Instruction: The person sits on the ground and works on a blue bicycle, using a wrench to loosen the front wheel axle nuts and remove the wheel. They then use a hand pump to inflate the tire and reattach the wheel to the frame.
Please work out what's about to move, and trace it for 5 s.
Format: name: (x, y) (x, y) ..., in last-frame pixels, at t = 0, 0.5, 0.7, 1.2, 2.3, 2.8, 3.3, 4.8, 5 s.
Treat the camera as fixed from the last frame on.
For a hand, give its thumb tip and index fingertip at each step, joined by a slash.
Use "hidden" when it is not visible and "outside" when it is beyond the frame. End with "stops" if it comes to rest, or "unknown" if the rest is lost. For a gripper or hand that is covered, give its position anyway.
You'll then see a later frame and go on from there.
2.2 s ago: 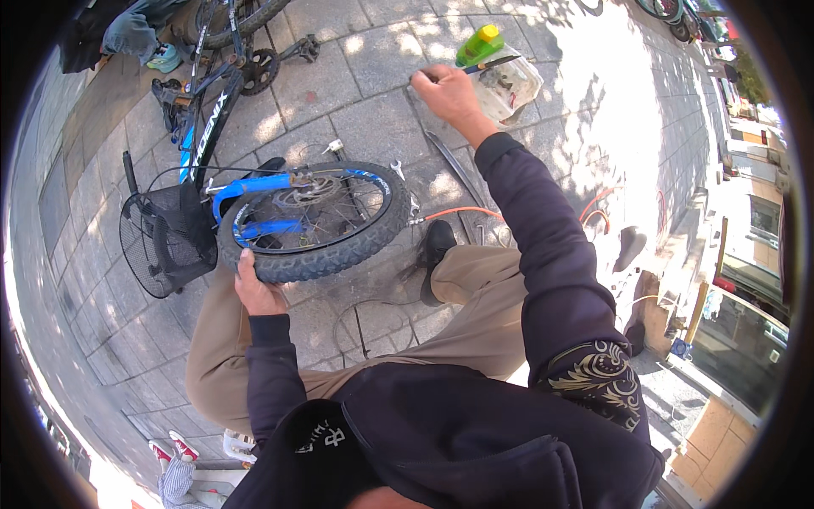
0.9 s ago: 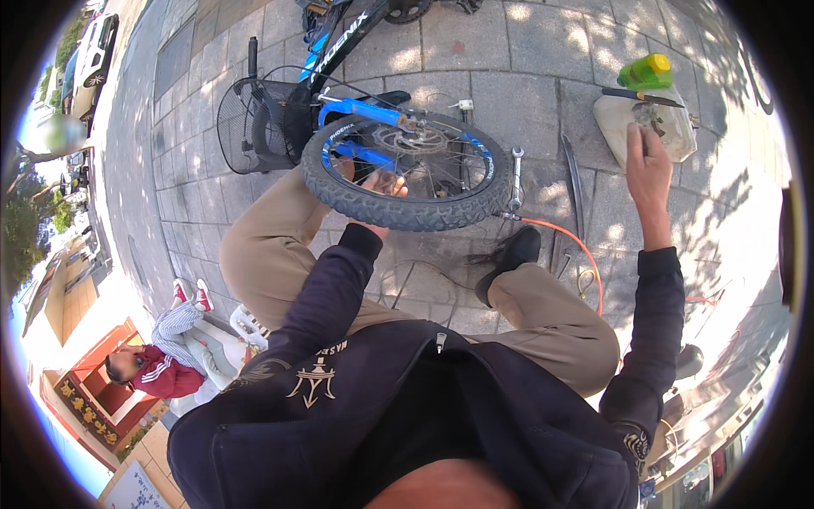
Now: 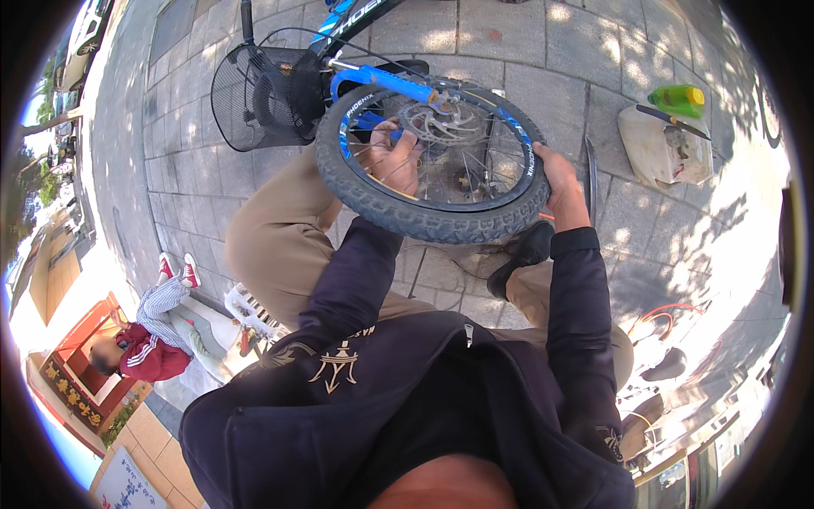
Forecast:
blue bicycle's front wheel: (432, 158) (424, 163) (421, 162) (430, 144) (448, 113) (455, 116) (452, 127) (436, 137) (432, 128)
left hand: (411, 134)/(394, 124) (400, 141)/(382, 132) (395, 140)/(378, 134) (411, 127)/(397, 120) (426, 111)/(412, 100) (436, 104)/(422, 90) (434, 117)/(417, 107) stops
right hand: (535, 144)/(526, 156) (530, 157)/(522, 167) (528, 146)/(523, 157) (535, 162)/(528, 166) (554, 138)/(543, 142) (562, 137)/(548, 142) (560, 145)/(557, 158) (355, 171)/(353, 142) (357, 156)/(355, 135)

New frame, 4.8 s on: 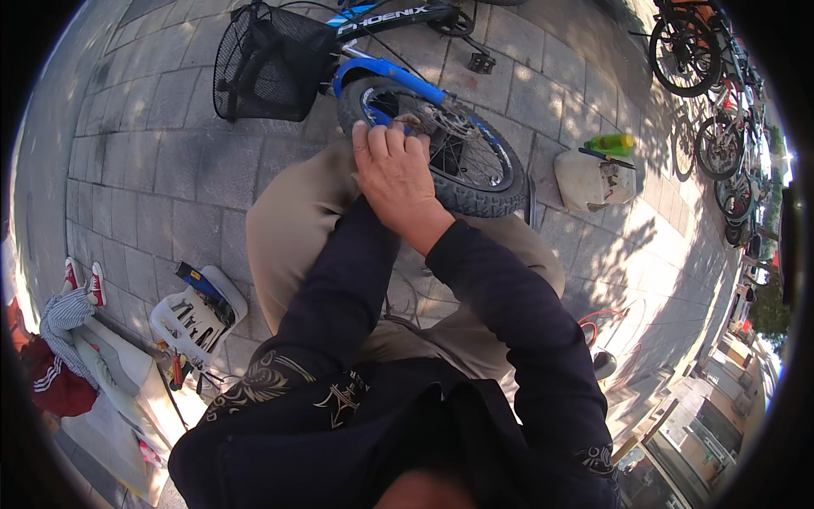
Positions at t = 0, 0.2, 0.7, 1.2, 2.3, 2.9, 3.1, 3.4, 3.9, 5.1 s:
left hand: (422, 138)/(409, 123) (415, 137)/(403, 122) (418, 135)/(406, 121) (417, 138)/(404, 125) (372, 126)/(378, 140) (396, 144)/(400, 155) (412, 154)/(409, 151) (415, 149)/(416, 157) (401, 148)/(406, 164) (409, 118)/(406, 127)
right hand: (365, 160)/(372, 130) (352, 152)/(355, 130) (348, 154)/(353, 128) (383, 175)/(386, 144) (399, 125)/(398, 125) (401, 139)/(404, 149) (406, 143)/(407, 151) (412, 140)/(409, 147) (407, 135)/(402, 149) (490, 104)/(482, 98)

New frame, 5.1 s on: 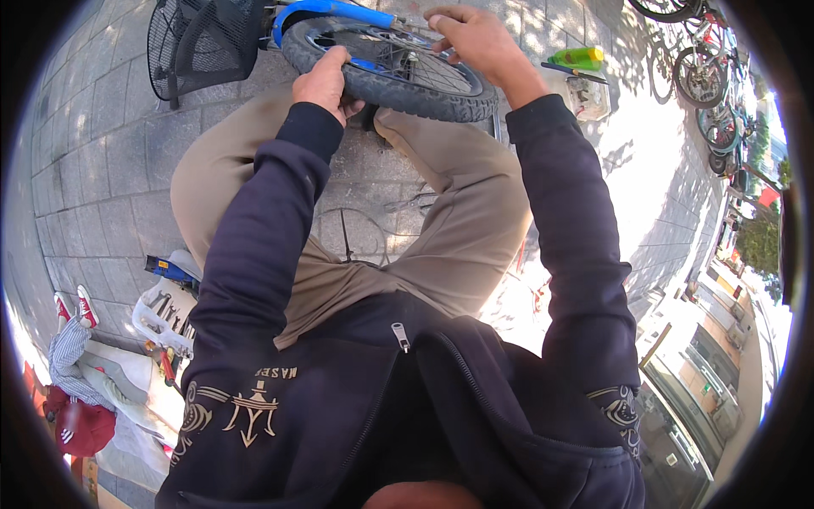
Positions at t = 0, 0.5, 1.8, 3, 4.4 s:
blue bicycle's front wheel: (388, 64) (398, 65) (402, 68) (406, 67) (400, 75)
tire inflator with orange air hose: hidden (418, 160) (427, 116) (405, 93) (422, 76)
left hand: (350, 51)/(351, 62) (361, 43)/(362, 51) (335, 63)/(355, 79) (353, 47)/(348, 47) (322, 105)/(351, 67)
right hand: (440, 25)/(433, 22) (535, 173)/(535, 167) (399, 140)/(400, 138) (339, 141)/(353, 116) (358, 94)/(352, 81)

